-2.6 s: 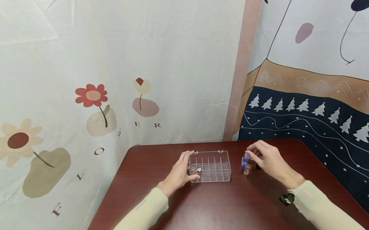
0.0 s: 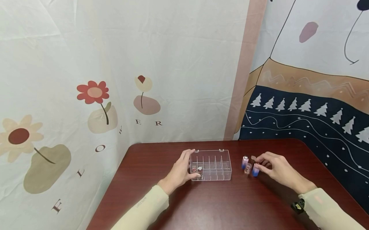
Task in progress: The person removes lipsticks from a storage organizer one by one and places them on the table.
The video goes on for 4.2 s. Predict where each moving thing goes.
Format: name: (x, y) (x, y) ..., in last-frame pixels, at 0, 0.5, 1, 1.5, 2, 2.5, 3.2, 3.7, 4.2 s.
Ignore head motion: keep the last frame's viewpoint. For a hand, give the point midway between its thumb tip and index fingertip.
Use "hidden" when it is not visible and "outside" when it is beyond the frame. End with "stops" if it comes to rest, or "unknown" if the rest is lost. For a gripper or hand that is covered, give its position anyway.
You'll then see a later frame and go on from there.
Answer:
right hand: (251, 165) (250, 162) (241, 161) (228, 161) (215, 162) (206, 164) (196, 168) (193, 169) (193, 169)

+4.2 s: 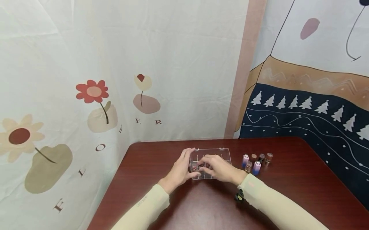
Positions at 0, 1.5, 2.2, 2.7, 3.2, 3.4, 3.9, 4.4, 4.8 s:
brown lipstick with silver top: (201, 169) (202, 167) (204, 166) (206, 165) (210, 165) (213, 165) (221, 163) (229, 161) (234, 160)
right hand: (193, 168) (196, 166) (198, 162) (201, 161) (205, 160) (208, 160) (216, 158) (225, 156) (231, 154)

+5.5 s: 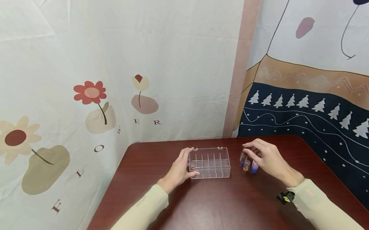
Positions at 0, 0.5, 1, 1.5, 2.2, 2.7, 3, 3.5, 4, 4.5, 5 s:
brown lipstick with silver top: (243, 157) (252, 155) (260, 154) (264, 156) (265, 162) (262, 165) stops
right hand: (240, 150) (249, 149) (258, 148) (263, 149) (262, 157) (259, 161) (258, 163) (257, 162) (259, 158) (254, 155) (244, 155)

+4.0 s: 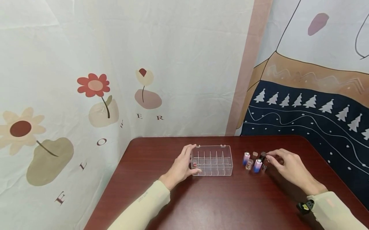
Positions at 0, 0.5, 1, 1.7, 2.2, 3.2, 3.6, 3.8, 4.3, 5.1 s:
right hand: (263, 157) (257, 154) (247, 154) (222, 158) (204, 159) (190, 163) stops

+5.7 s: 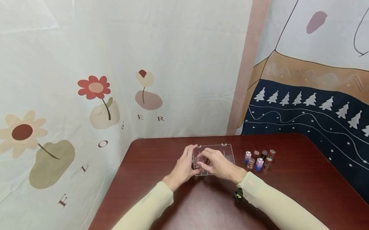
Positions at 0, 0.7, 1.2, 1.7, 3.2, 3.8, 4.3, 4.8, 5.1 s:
rose-gold lipstick with clear pink cap: (198, 164) (199, 162) (204, 160) (211, 159) (241, 157) (252, 153) (259, 152) (268, 151) (271, 151)
right hand: (193, 162) (194, 160) (199, 159) (208, 158) (237, 152) (248, 148) (257, 146) (267, 145) (271, 145)

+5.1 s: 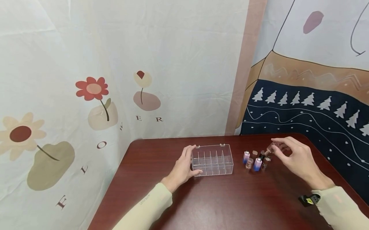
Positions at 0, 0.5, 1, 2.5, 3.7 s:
rose-gold lipstick with clear pink cap: (269, 151) (273, 151) (277, 154) (274, 162) (273, 163)
right hand: (269, 145) (273, 147) (276, 149) (270, 160) (270, 157)

